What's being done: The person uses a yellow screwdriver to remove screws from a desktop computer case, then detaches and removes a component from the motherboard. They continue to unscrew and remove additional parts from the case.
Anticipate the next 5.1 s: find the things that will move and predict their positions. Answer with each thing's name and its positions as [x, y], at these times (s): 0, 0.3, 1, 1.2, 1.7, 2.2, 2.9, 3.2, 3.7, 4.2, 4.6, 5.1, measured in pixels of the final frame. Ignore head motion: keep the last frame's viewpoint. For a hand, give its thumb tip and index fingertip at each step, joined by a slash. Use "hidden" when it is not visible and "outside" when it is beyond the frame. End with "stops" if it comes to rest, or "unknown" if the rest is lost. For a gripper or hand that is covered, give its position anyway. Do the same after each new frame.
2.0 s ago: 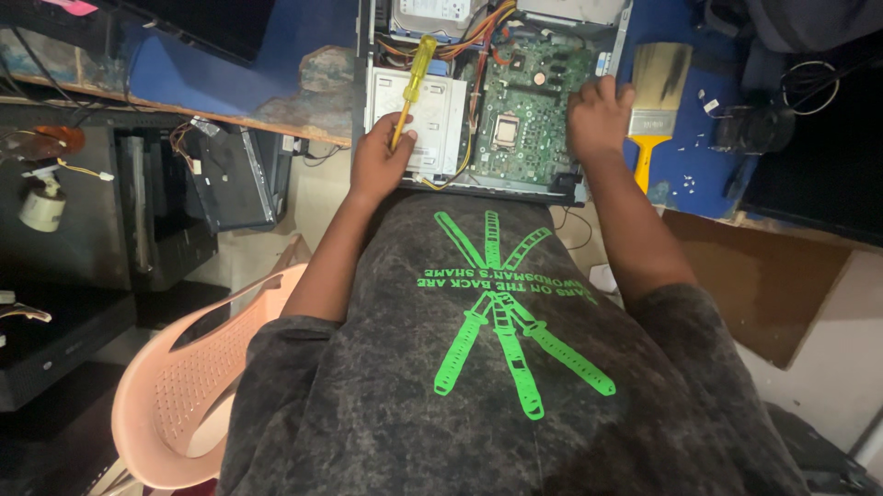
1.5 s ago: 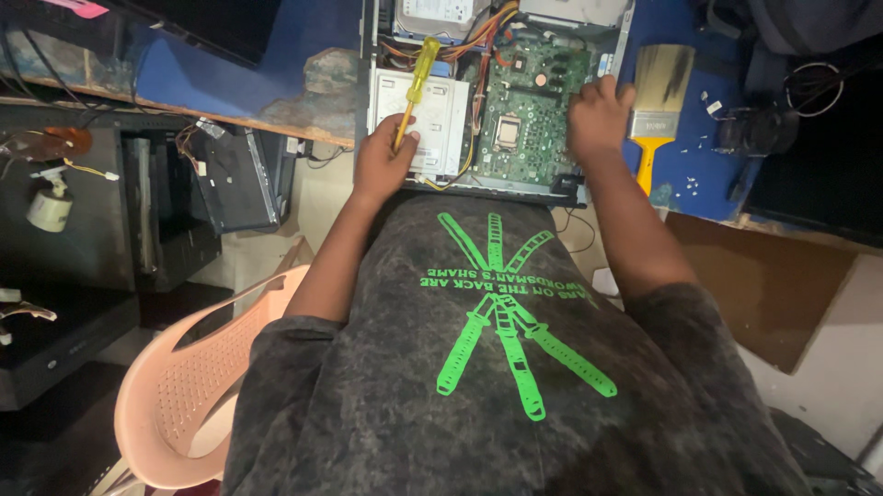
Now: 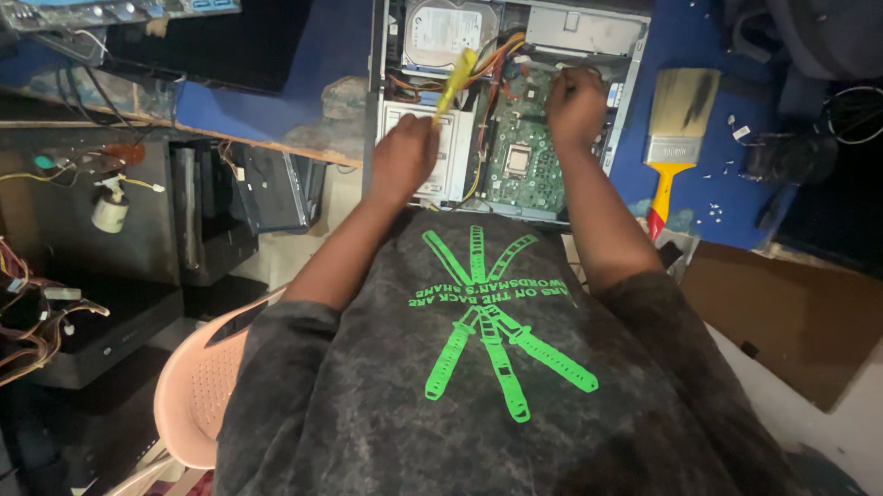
long yellow screwdriver: [441, 107] [437, 78] [435, 98] stops
left hand: [437, 132]/[432, 130] [444, 113]/[439, 96] [515, 175]/[537, 143] [516, 171]/[538, 140] [517, 170]/[537, 146] [520, 166]/[539, 140] [516, 170]/[535, 147] [522, 162]/[538, 141] [521, 161]/[536, 143] [523, 163]/[538, 141] [539, 159]/[568, 125] [572, 124]/[584, 99]
right hand: [561, 75]/[563, 72] [561, 72]/[562, 67] [563, 72]/[565, 72] [565, 79]/[569, 78] [565, 76]/[570, 77] [563, 76]/[565, 79] [565, 105]/[576, 105] [602, 79]/[611, 73] [601, 76]/[598, 69] [602, 86]/[598, 77] [605, 78]/[606, 77] [602, 78]/[602, 77]

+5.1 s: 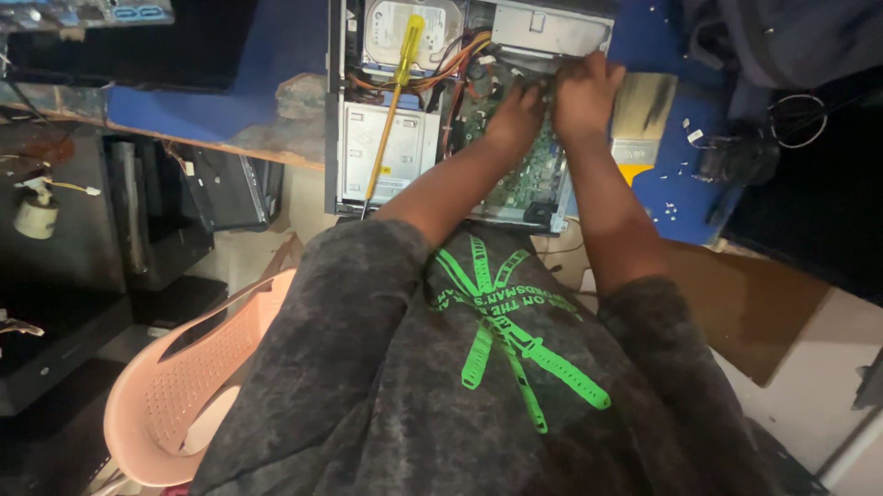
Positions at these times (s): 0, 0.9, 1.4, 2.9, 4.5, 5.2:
red SATA cable: [457, 99] [457, 99] [457, 99] [457, 99] [457, 99] [516, 97]
left hand: [535, 122]/[546, 97] [472, 164]/[476, 142] [470, 152]/[475, 123] [461, 169]/[463, 133] [467, 166]/[464, 146] [472, 160]/[477, 141]
right hand: [564, 78]/[564, 76] [490, 116]/[499, 90] [488, 80]/[481, 75] [480, 77]/[475, 77] [502, 57]/[494, 55] [538, 89]/[540, 95]

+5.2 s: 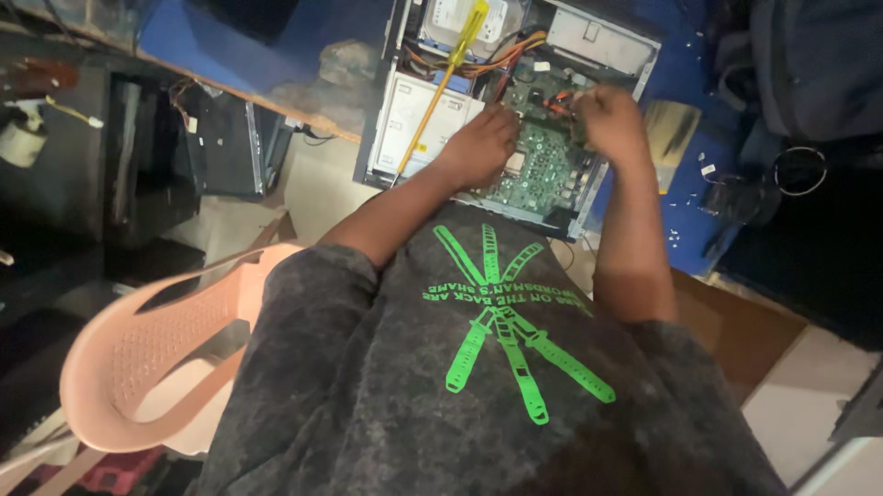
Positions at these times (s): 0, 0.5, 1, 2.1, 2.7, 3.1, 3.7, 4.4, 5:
red SATA cable: [557, 102] [541, 90] [522, 60] hidden hidden hidden hidden hidden hidden
left hand: [499, 159]/[507, 140] [483, 137]/[478, 116] [419, 178]/[409, 163] outside [445, 177]/[456, 160] [449, 196]/[466, 179] [455, 190]/[465, 176] [458, 196]/[472, 184] [469, 190]/[483, 177]
right hand: [578, 100]/[576, 107] [605, 67]/[615, 43] [582, 167]/[583, 154] [560, 198]/[559, 191] [481, 178]/[497, 162] [481, 145]/[478, 118] [571, 154]/[570, 153] [577, 153]/[579, 153] [573, 145]/[571, 148]

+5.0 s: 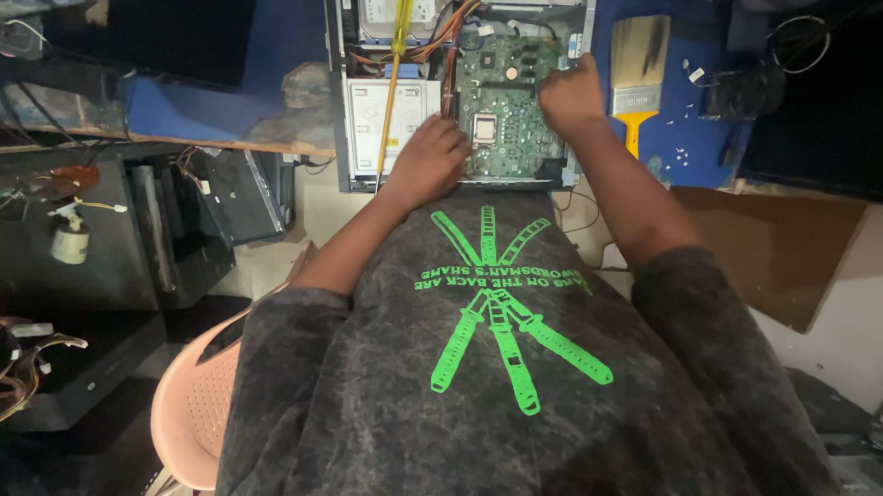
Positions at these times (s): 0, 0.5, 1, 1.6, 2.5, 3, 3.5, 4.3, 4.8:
long yellow screwdriver: [395, 72] [395, 72] [395, 72] [395, 72] [411, 76] [386, 112] [403, 109] [362, 228] [319, 159]
multicolored power cable bundle: [444, 39] [444, 39] [446, 36] [479, 31] [478, 52] [500, 69] stops
left hand: [459, 166]/[468, 150] [453, 114]/[449, 83] [451, 101]/[444, 76] [504, 76]/[494, 66] [415, 87]/[388, 51] [379, 134]/[375, 126] [401, 151]/[393, 153] [377, 236]/[369, 244] [340, 170]/[345, 164]
right hand: [552, 91]/[550, 95] [551, 91]/[551, 92] [549, 98]/[542, 95] [533, 94]/[535, 90] [532, 90]/[536, 88] [553, 96]/[566, 70] [553, 91]/[561, 72] [552, 94]/[557, 79] [558, 117]/[556, 103]

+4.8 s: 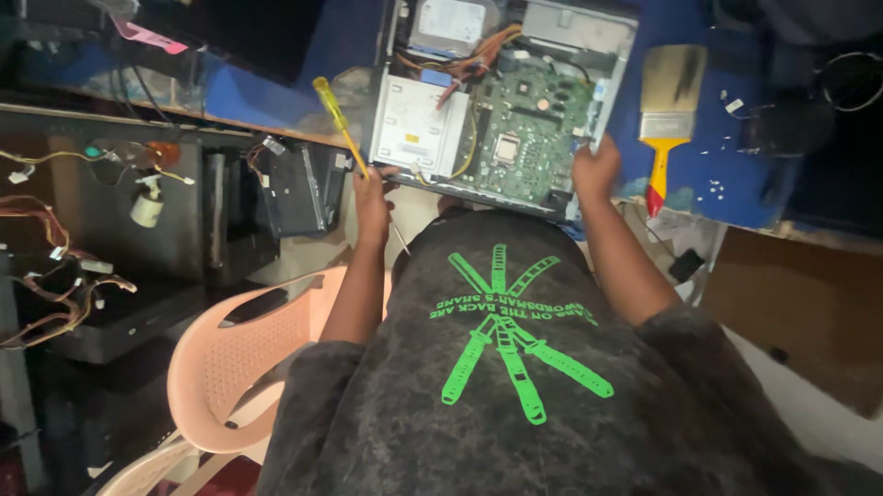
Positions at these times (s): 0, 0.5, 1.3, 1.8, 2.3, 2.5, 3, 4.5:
long yellow screwdriver: [356, 154] [385, 60] [442, 216] [519, 216] [510, 246] [511, 242] [511, 239] [506, 233]
open desktop computer case: [497, 99] [526, 96] [458, 57] stops
left hand: [370, 164]/[379, 162] [398, 88]/[407, 108] [409, 213]/[411, 204] [504, 195]/[502, 155] [522, 211]/[530, 199] [525, 209]/[532, 197] [526, 203]/[534, 194] [524, 205]/[534, 201]
right hand: [586, 138]/[585, 124] [576, 177]/[592, 165] [523, 181]/[487, 195] [508, 277]/[507, 287] [499, 299]/[491, 304] [498, 293]/[490, 302] [495, 287]/[486, 297] [490, 280]/[478, 289]

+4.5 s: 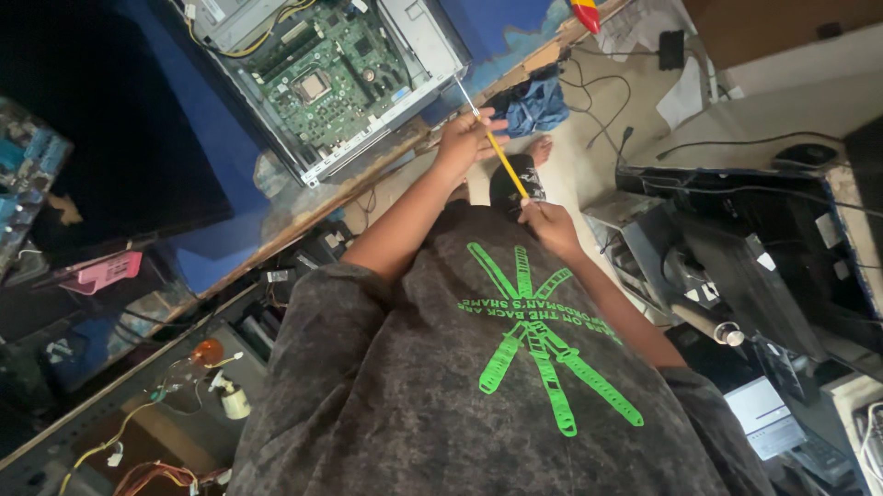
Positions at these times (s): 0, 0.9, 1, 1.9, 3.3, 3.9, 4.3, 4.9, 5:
left hand: [491, 114]/[497, 105] [488, 122]/[495, 114] [494, 121]/[495, 111] [494, 118]/[500, 111] [484, 110]/[491, 104] [451, 72]/[458, 70] [451, 72]/[456, 67] [461, 78]/[463, 67] [458, 78]/[463, 64]
right hand: [524, 200]/[523, 218] [531, 218]/[537, 210] [539, 216]/[548, 199] [555, 203]/[547, 194] [547, 203]/[533, 205] [546, 206]/[556, 190] [546, 209]/[547, 205] [541, 215]/[544, 208] [540, 218]/[532, 214]

